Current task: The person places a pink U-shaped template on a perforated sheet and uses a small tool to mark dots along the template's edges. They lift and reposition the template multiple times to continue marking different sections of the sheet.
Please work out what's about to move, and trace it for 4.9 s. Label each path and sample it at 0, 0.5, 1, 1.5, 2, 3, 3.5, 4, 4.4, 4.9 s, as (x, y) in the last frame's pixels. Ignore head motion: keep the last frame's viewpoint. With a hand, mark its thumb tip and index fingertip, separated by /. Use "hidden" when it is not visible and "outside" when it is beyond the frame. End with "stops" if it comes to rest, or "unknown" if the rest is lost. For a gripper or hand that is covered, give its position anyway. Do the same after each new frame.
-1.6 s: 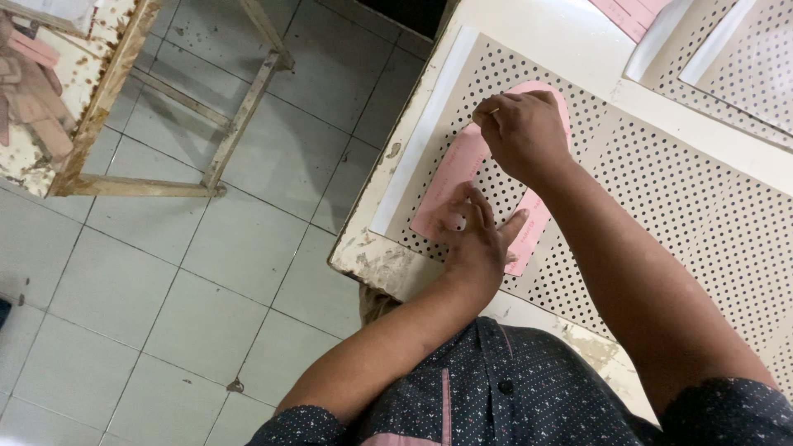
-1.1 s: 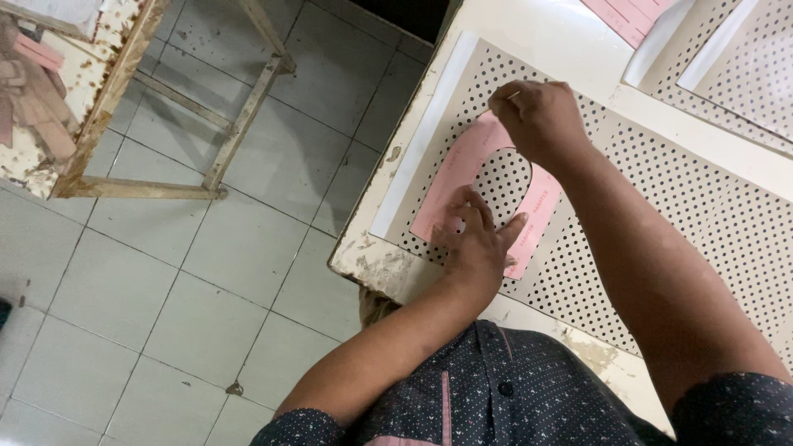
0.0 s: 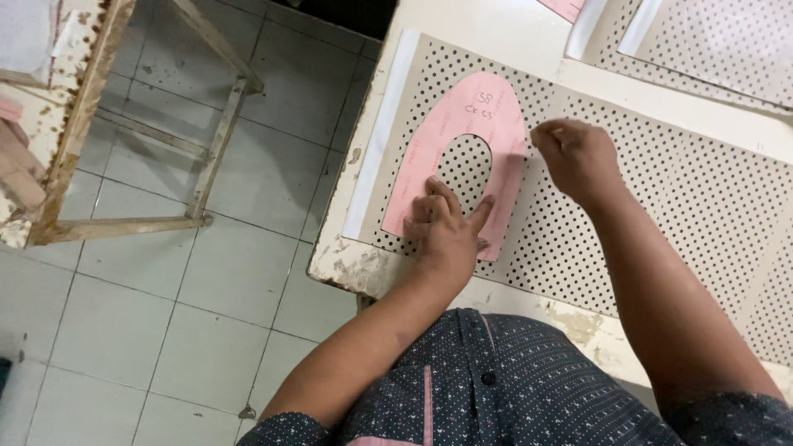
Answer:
small thin marking tool: (545, 133) (535, 251) (524, 282) (508, 281) (489, 269) (496, 259) (511, 239) (542, 192) (521, 164) (504, 191)
left hand: (485, 240)/(490, 195) (491, 249)/(495, 202) (488, 252)/(496, 211) (482, 252)/(488, 210) (482, 254)/(468, 204) (492, 265)/(464, 211) (489, 265)/(463, 214) (497, 277)/(467, 222) (501, 277)/(477, 223) (474, 252)/(481, 214)
right hand: (531, 135)/(533, 132) (527, 253)/(527, 247) (522, 290)/(520, 282) (503, 288)/(502, 279) (493, 280)/(492, 271) (495, 264)/(498, 258) (507, 238)/(507, 238) (531, 190)/(533, 190) (513, 160)/(515, 157) (498, 194)/(499, 188)

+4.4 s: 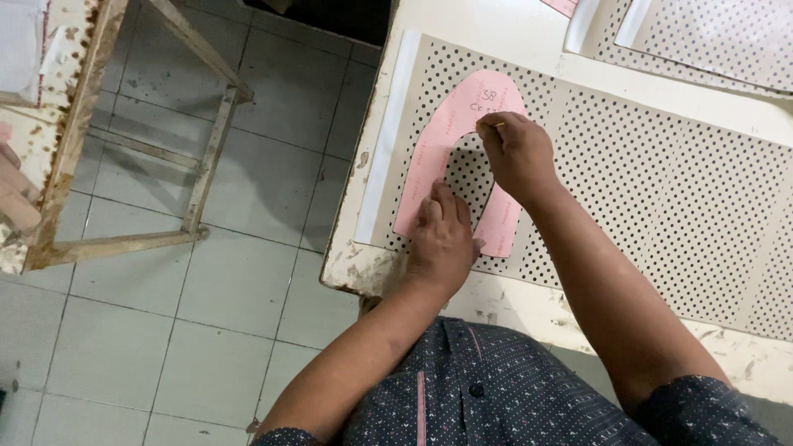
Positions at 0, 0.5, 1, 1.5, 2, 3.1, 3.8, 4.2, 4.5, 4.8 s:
pink U-shaped template: (476, 119) (476, 119) (476, 119) (476, 119) (476, 119) (585, 137) (673, 264) (618, 250) (604, 234) (625, 235)
small thin marking tool: (488, 126) (474, 156) (482, 218) (485, 223) (446, 216) (603, 221) (758, 233) (667, 197) (638, 206) (636, 210)
left hand: (478, 246)/(450, 192) (450, 221)/(454, 183) (452, 205)/(467, 177) (452, 199)/(466, 175) (451, 202)/(465, 173) (414, 175)/(410, 155) (377, 162)/(367, 140) (492, 220)/(493, 185) (509, 231)/(506, 179) (518, 236)/(512, 180)
right hand: (479, 122)/(482, 119) (468, 159)/(469, 154) (480, 226)/(479, 221) (483, 230)/(482, 223) (444, 225)/(442, 215) (598, 217)/(595, 212) (750, 243)/(748, 227) (646, 192)/(664, 181) (614, 203)/(631, 195) (600, 229)/(620, 197)

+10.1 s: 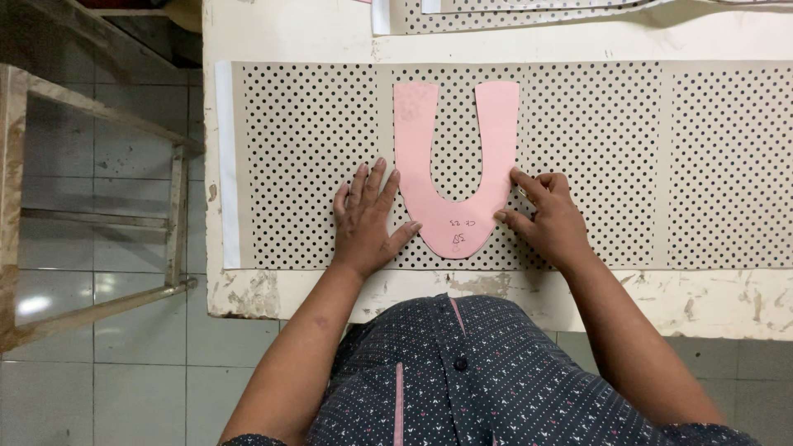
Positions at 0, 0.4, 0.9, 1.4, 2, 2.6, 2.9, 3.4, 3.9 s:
left hand: (417, 225)/(393, 173) (416, 225)/(394, 173) (416, 225)/(394, 171) (418, 226)/(399, 173) (411, 224)/(403, 181) (411, 222)/(407, 183) (412, 226)/(405, 183) (409, 229)/(403, 189) (411, 237)/(406, 197)

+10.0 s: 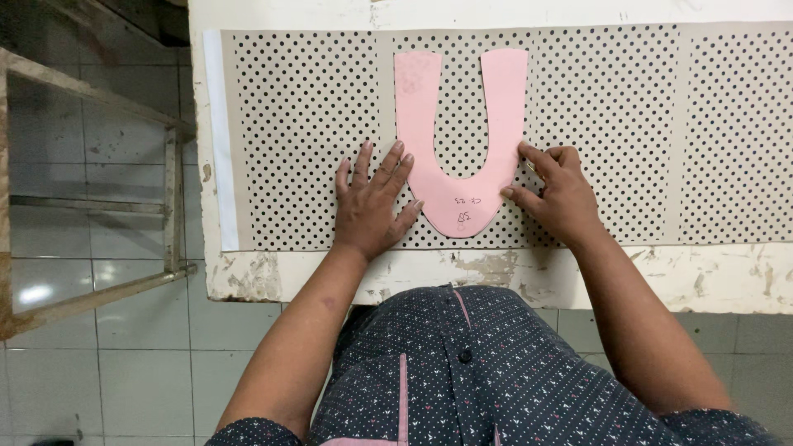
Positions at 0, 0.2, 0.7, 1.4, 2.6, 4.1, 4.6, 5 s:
small thin marking tool: hidden hidden (531, 166) (489, 115) (422, 134) (471, 38) (479, 63) (472, 135)
left hand: (419, 204)/(407, 159) (425, 207)/(408, 158) (424, 208)/(408, 159) (442, 203)/(437, 180) (472, 195)/(464, 165) (450, 206)/(439, 99) (452, 203)/(438, 99) (457, 189)/(439, 100)
right hand: (503, 194)/(526, 147) (503, 194)/(525, 148) (503, 194)/(524, 148) (485, 127)/(486, 120) (409, 137)/(414, 134) (463, 37)/(469, 31) (467, 69)/(471, 64) (469, 139)/(469, 133)

